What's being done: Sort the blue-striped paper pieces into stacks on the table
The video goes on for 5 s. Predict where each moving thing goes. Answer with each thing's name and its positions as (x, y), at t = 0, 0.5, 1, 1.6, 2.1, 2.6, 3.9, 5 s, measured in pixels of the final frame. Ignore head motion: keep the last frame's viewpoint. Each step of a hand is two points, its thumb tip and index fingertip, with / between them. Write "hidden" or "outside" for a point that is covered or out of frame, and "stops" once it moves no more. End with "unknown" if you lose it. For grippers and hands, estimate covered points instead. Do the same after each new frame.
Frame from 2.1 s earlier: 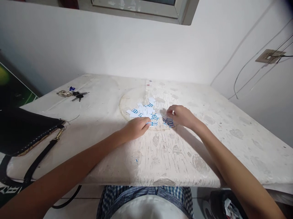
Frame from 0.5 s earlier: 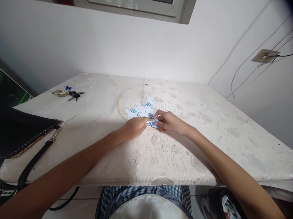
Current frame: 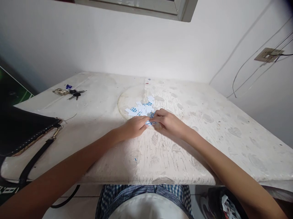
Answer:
blue-striped paper piece: hidden hidden hidden (157, 112) (160, 111) (153, 118) hidden hidden
right hand: (159, 123)/(150, 125) (158, 120)/(150, 115) (155, 118)/(151, 112) (159, 115)/(155, 106) (161, 106)/(160, 101) (153, 119)/(156, 119) (157, 123)/(159, 122) (154, 116)/(149, 111)

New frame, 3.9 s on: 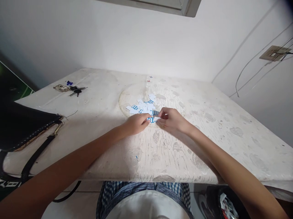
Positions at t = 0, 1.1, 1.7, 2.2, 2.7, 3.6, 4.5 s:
blue-striped paper piece: hidden (154, 112) (158, 105) (153, 119) hidden hidden hidden
blue-striped paper piece: hidden hidden hidden hidden (155, 111) (155, 107) (149, 116)
left hand: (150, 121)/(151, 122) (149, 121)/(149, 123) (148, 121)/(151, 121) (148, 123)/(149, 123) (150, 122)/(149, 124) (147, 121)/(147, 122) (145, 117)/(144, 121)
right hand: (159, 121)/(161, 120) (156, 114)/(150, 109) (160, 106)/(156, 101) (157, 120)/(154, 121) (156, 114)/(152, 110) (158, 110)/(157, 109) (153, 116)/(147, 116)

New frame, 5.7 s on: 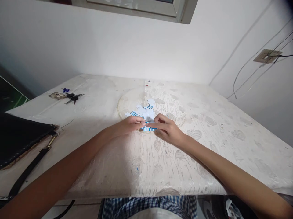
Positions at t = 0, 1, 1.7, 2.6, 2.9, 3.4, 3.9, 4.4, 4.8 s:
blue-striped paper piece: hidden hidden hidden hidden (165, 123) (164, 121) (150, 125) hidden hidden
left hand: (147, 124)/(142, 129) (148, 124)/(148, 126) (147, 126)/(148, 123) (148, 128)/(146, 126) (147, 127)/(144, 128) (147, 127)/(144, 128) (147, 127)/(145, 129) (149, 132)/(147, 129) (147, 128)/(148, 126)
right hand: (158, 127)/(146, 128) (157, 126)/(150, 127) (156, 128)/(151, 123) (157, 127)/(150, 121) (167, 122)/(165, 121) (170, 123)/(162, 116) (153, 128)/(147, 121) (151, 131)/(145, 120) (168, 121)/(160, 113)

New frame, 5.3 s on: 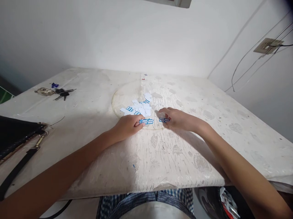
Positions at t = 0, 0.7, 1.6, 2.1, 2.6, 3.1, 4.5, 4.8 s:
blue-striped paper piece: (163, 120) (160, 119) (147, 120) (148, 120) hidden hidden hidden hidden
small bunch of white and blue paper pieces: hidden hidden hidden hidden (145, 102) (144, 102) (159, 110) (156, 114)
right hand: (165, 123)/(158, 114) (166, 118)/(155, 109) (150, 123)/(147, 115) (151, 123)/(146, 119) (153, 116)/(150, 112) (146, 107)/(141, 102) (163, 107)/(164, 108) (159, 110)/(160, 112)

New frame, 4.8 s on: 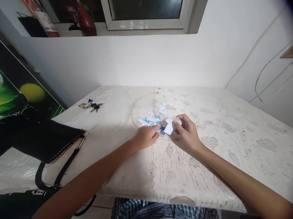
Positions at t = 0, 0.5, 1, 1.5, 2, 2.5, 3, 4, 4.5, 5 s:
stack of blue-striped paper pieces: (160, 130) (161, 127) (168, 133) (167, 133) stops
small bunch of white and blue paper pieces: (172, 124) (174, 123) (174, 124) (172, 125) (179, 119) (178, 122) (175, 127) (175, 129) (179, 127) (175, 126)
left hand: (159, 133)/(159, 133) (161, 129)/(158, 133) (169, 132)/(170, 138) (168, 132)/(168, 137) (167, 130)/(163, 134) (167, 129)/(163, 131) (168, 130)/(166, 133) (165, 128)/(164, 133) (166, 132)/(165, 134) (169, 133)/(166, 134)
right hand: (175, 121)/(176, 122) (176, 118)/(177, 120) (177, 120)/(176, 121) (172, 122)/(172, 124) (178, 121)/(181, 120) (181, 120)/(178, 117) (175, 125)/(171, 122) (173, 129)/(168, 131) (174, 123)/(171, 120) (174, 126)/(171, 119)

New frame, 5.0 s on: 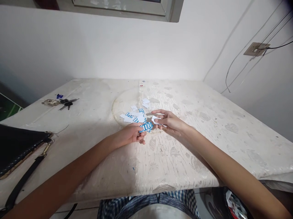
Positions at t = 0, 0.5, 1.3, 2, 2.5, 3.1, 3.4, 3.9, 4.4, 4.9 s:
small bunch of white and blue paper pieces: (156, 120) (156, 120) (155, 120) (154, 121) (154, 120) (153, 119) (152, 117) (153, 115) (148, 123) (149, 120)
left hand: (149, 128)/(147, 130) (149, 128)/(149, 128) (146, 130)/(148, 129) (149, 129)/(148, 129) (147, 129)/(146, 128) (150, 127)/(147, 129) (150, 127)/(148, 128) (151, 127)/(149, 127) (150, 130)/(150, 124) (151, 127)/(150, 122)
right hand: (155, 121)/(152, 113) (155, 120)/(151, 115) (152, 129)/(144, 129) (153, 120)/(153, 120) (154, 126)/(144, 130) (153, 121)/(156, 124) (155, 119)/(162, 121) (155, 116)/(163, 121) (149, 119)/(154, 127) (151, 117)/(157, 127)

